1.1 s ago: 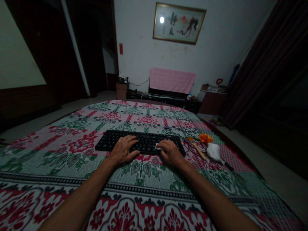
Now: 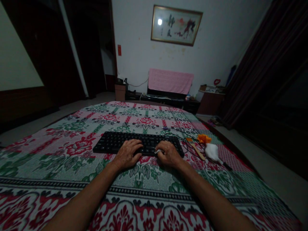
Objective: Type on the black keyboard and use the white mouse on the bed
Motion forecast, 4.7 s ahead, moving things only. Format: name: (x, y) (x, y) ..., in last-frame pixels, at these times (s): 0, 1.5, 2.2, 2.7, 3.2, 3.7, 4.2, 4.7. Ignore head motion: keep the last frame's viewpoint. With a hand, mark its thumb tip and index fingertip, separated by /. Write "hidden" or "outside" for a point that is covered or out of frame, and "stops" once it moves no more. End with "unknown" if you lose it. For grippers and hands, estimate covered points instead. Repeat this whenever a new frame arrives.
small white wipe: (157, 151) (163, 133) (159, 134) (163, 134) (162, 138) (164, 142) (160, 142) (159, 141)
right hand: (160, 152)/(156, 152) (166, 137)/(160, 134) (164, 137)/(158, 135) (165, 137)/(160, 135) (167, 142)/(160, 140) (167, 144)/(163, 143) (165, 145)/(159, 144) (165, 144)/(158, 142)

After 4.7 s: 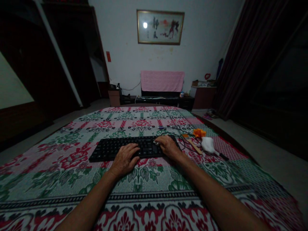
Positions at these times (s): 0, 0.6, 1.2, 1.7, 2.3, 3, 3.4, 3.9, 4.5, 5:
right hand: (162, 144)/(155, 142) (162, 143)/(157, 143) (161, 146)/(157, 146) (156, 148)/(152, 148) (159, 145)/(153, 145) (157, 148)/(151, 148) (160, 145)/(154, 145) (161, 144)/(156, 144) (164, 142)/(159, 142) (162, 145)/(157, 145)

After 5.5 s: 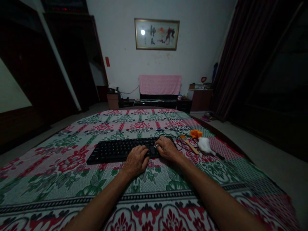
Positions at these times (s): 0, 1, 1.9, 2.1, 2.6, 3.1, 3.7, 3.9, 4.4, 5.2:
small white wipe: (156, 146) (152, 150) (151, 152) (151, 153) (157, 151) (158, 150) (158, 147) (156, 145) (158, 145) (159, 150)
right hand: (159, 146)/(155, 145) (156, 155)/(152, 154) (156, 156)/(152, 156) (155, 157)/(153, 158) (162, 153)/(158, 155) (162, 150)/(159, 152) (163, 149)/(158, 149) (163, 148)/(156, 147) (165, 148)/(158, 147) (164, 150)/(160, 152)

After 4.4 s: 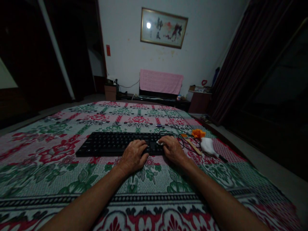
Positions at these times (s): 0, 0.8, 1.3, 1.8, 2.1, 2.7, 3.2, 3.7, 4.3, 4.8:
small white wipe: (159, 142) (160, 147) (160, 146) (160, 141) (161, 146) (162, 147) (169, 137) (169, 136) stops
left hand: (147, 154)/(148, 147) (147, 153)/(148, 147) (147, 154)/(149, 148) (147, 153)/(149, 147) (147, 154)/(149, 147) (147, 153)/(148, 147) (147, 153)/(148, 144) (150, 153)/(141, 138) (147, 155)/(141, 138) (153, 153)/(148, 140)
right hand: (166, 146)/(159, 144) (166, 148)/(161, 149) (165, 148)/(160, 147) (167, 145)/(160, 141) (166, 146)/(161, 147) (166, 148)/(162, 149) (173, 139)/(167, 136) (172, 138)/(167, 136) (173, 138)/(168, 137) (171, 138)/(167, 134)

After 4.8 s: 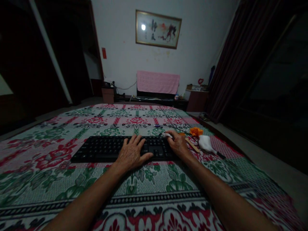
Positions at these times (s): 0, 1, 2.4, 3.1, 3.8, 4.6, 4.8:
small white wipe: (168, 135) (159, 138) (162, 136) (169, 136) (168, 135) (173, 134) (173, 134)
right hand: (169, 137)/(165, 133) (164, 141)/(158, 139) (166, 139)/(160, 137) (170, 137)/(166, 136) (169, 136)/(165, 135) (173, 136)/(169, 136) (174, 136)/(169, 135)

